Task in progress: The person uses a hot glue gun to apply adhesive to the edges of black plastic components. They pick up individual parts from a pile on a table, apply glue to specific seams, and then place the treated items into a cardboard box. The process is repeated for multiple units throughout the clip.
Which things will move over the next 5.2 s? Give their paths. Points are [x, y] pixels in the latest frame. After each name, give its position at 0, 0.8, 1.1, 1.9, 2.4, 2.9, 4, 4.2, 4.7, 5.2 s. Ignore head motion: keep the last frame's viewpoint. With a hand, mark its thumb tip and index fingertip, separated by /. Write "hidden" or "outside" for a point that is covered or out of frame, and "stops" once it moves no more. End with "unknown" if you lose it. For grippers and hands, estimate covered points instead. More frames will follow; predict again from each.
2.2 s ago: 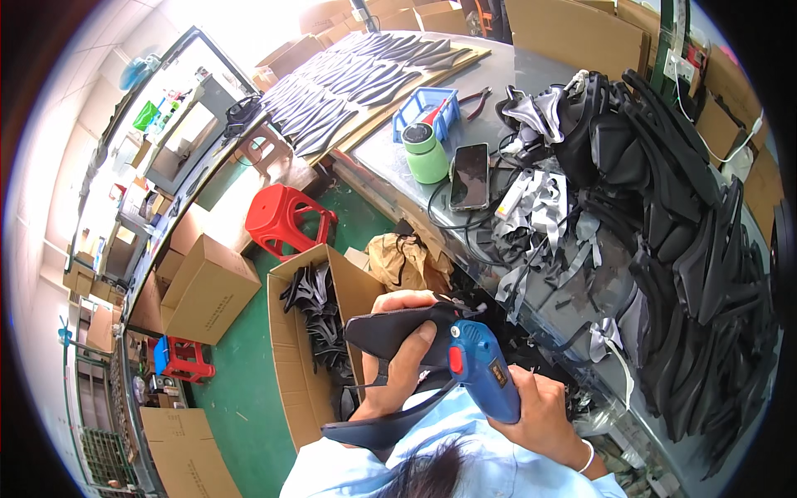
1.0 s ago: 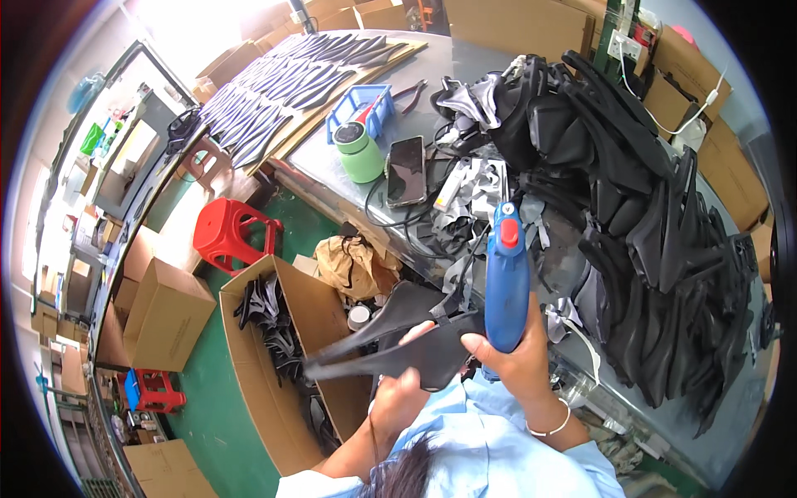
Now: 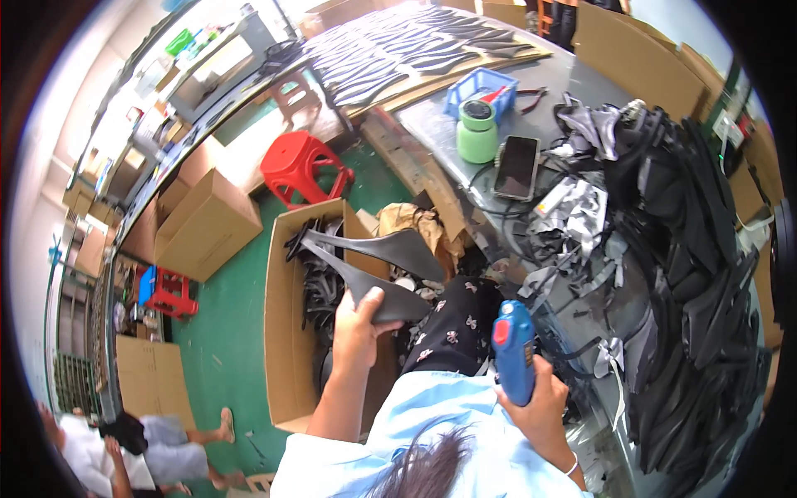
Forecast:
blue electric trimming tool: [513, 351] [519, 356] [568, 379] [668, 384] [618, 345] [611, 328] [504, 360] [504, 360] [590, 303] [637, 298]
black forked saddle cover: [640, 347] [640, 347] [640, 347] [638, 343] [581, 332] [538, 327] [488, 283] [492, 287] [515, 359] [511, 339]
left hand: [372, 294]/[373, 284] [471, 298]/[474, 299] [625, 329]/[611, 322] [602, 392]/[621, 394] [539, 316]/[543, 293] [522, 316]/[524, 291] [451, 335]/[459, 282] [463, 343]/[460, 289] [504, 347]/[511, 330] [551, 374]/[566, 351]
right hand: [498, 393]/[531, 357] [497, 394]/[532, 363] [535, 404]/[574, 383] [638, 395]/[657, 384] [577, 381]/[610, 352] [563, 369]/[598, 339] [484, 406]/[524, 364] [483, 406]/[524, 365] [541, 358]/[585, 315] [585, 339]/[619, 306]

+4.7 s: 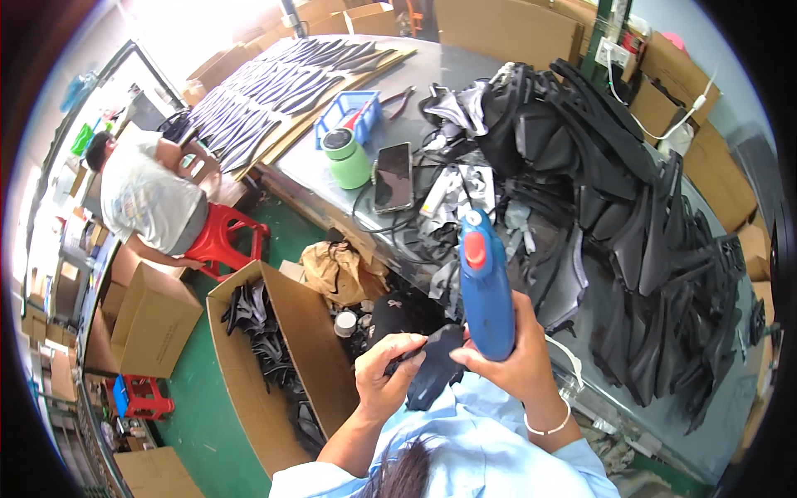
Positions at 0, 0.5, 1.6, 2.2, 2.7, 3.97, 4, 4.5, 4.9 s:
blue electric trimming tool: [486, 286] [539, 260] [416, 360] [435, 351] [439, 356] [420, 371] [419, 371] [417, 374] [418, 355]
black forked saddle cover: [433, 364] [427, 345] [313, 360] [285, 332] [294, 332] [314, 297] [318, 299] [352, 338] [353, 340]
left hand: [418, 356]/[417, 339] [467, 368]/[481, 339] [313, 355]/[322, 303] [345, 311]/[354, 290] [330, 316]/[328, 288] [378, 345]/[387, 319] [383, 345]/[390, 319] [414, 353]/[418, 334] [354, 350]/[381, 290]
right hand: [454, 356]/[487, 299] [496, 321]/[525, 275] [416, 412]/[437, 360] [438, 396]/[457, 351] [441, 402]/[461, 356] [431, 414]/[442, 369] [428, 416]/[439, 369] [422, 431]/[432, 373] [420, 407]/[432, 356]

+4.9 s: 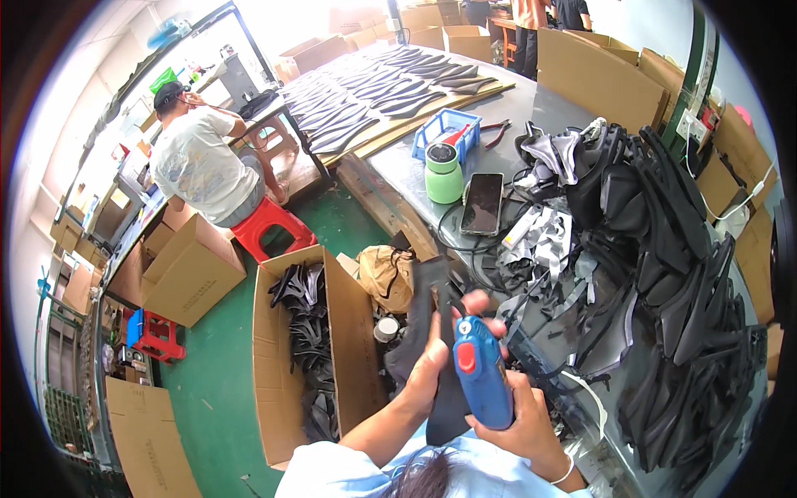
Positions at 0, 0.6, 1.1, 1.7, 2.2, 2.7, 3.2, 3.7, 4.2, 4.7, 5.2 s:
blue electric trimming tool: [482, 371] [482, 381] [487, 382] [468, 401] [463, 395] [484, 385] [479, 383] [478, 383] [468, 392] [522, 334] [519, 357]
black forked saddle cover: [430, 342] [388, 361] [361, 348] [346, 309] [369, 321] [396, 338] [410, 341] [410, 350] [419, 354] [446, 400] [418, 331]
left hand: [438, 351]/[469, 304] [430, 326]/[430, 300] [439, 343]/[446, 325] [426, 364]/[439, 348] [446, 364]/[462, 340] [402, 308]/[396, 288] [417, 333]/[406, 309] [427, 341]/[425, 319] [441, 363]/[452, 337] [474, 390]/[494, 375] [430, 347]/[440, 325]
right hand: [467, 420]/[495, 375] [472, 426]/[504, 381] [478, 426]/[507, 383] [478, 433]/[493, 400] [463, 433]/[485, 393] [479, 426]/[501, 385] [467, 430]/[493, 387] [473, 423]/[497, 384] [467, 431]/[490, 392] [498, 388]/[527, 344] [493, 401]/[534, 363]

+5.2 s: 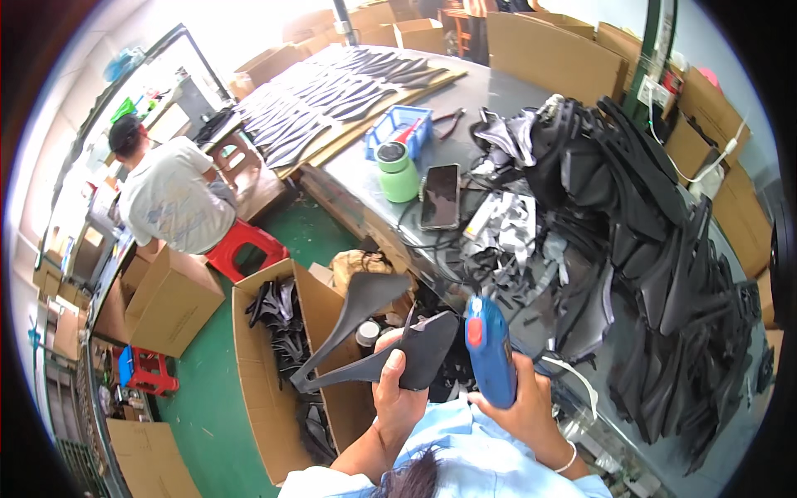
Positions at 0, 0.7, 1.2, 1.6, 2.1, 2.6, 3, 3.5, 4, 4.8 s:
blue electric trimming tool: [489, 350] [468, 378] [451, 386] [484, 374] [468, 378] [540, 378] [588, 339] [617, 340] [603, 332] [599, 343]
black forked saddle cover: [380, 339] [346, 326] [340, 320] [269, 389] hidden hidden hidden hidden hidden hidden
black saddle cover with gray underside: [583, 316] [583, 316] [583, 316] [583, 316] [583, 316] [583, 316] [583, 316] [573, 306] [529, 363] [519, 306]
left hand: [393, 353]/[401, 329] [368, 350]/[381, 324] [381, 356]/[381, 337] [270, 391]/[274, 389] [338, 379]/[340, 378] [570, 294]/[554, 282] [533, 324]/[529, 313] [570, 296]/[558, 275] [521, 357]/[513, 339] [537, 230]/[561, 212]
right hand: [470, 397]/[506, 353] [470, 415]/[488, 377] [459, 419]/[472, 383] [480, 414]/[497, 375] [468, 415]/[487, 381] [510, 407]/[546, 380] [553, 364]/[579, 352] [590, 354]/[607, 348] [568, 357]/[589, 346] [572, 363]/[589, 355]

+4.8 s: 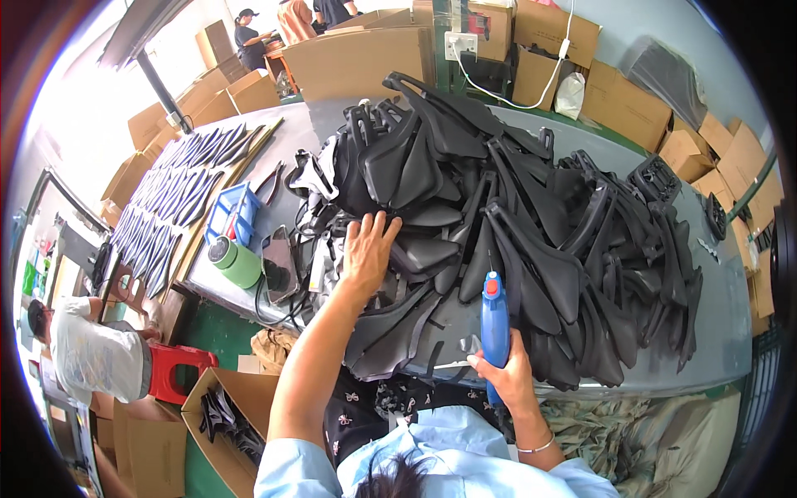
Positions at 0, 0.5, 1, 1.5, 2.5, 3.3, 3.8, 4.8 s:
blue electric trimming tool: [494, 324] [490, 322] [433, 309] [364, 420] [354, 352] [373, 328] [353, 404] [357, 421]
black forked saddle cover: [417, 253] [371, 193] [375, 388] [290, 381] [341, 426] [333, 421] [252, 442] [227, 436]
left hand: [383, 247]/[398, 218] [340, 247]/[335, 235] [338, 398]/[371, 383] [284, 455]/[301, 384] [309, 440]/[341, 406] [376, 458]/[384, 452] [247, 439]/[256, 391] [234, 429]/[250, 393]
right hand: [472, 358]/[492, 338] [464, 360]/[484, 336] [418, 361]/[434, 323] [378, 460]/[379, 414] [360, 414]/[371, 360] [360, 396]/[374, 351] [366, 452]/[370, 402] [381, 455]/[373, 414]

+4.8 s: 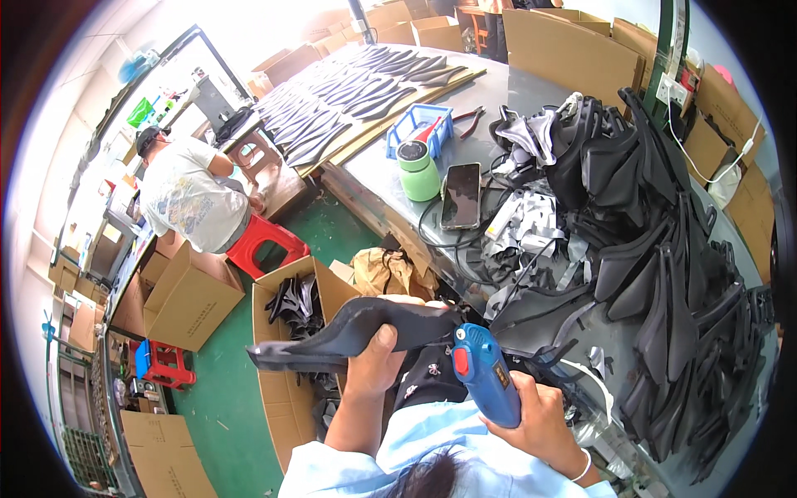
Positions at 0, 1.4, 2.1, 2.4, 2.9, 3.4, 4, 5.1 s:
blue electric trimming tool: [486, 375] [476, 381] [471, 388] [470, 387] [450, 394] [476, 387] [480, 387] [452, 402]
black forked saddle cover: [361, 334] [342, 301] [399, 330] [404, 349] [396, 349] [371, 375] [342, 364] [343, 345]
left hand: [383, 330]/[413, 301] [429, 338]/[434, 317] [461, 353]/[467, 332] [465, 365]/[469, 343] [395, 329]/[416, 284] [406, 341]/[397, 318] [421, 357]/[423, 339] [436, 374]/[448, 343]
right hand: [484, 418]/[508, 375] [482, 419]/[500, 380] [463, 442]/[484, 388] [464, 445]/[487, 388] [460, 437]/[471, 392] [475, 431]/[496, 384] [478, 436]/[499, 390] [466, 436]/[475, 399]

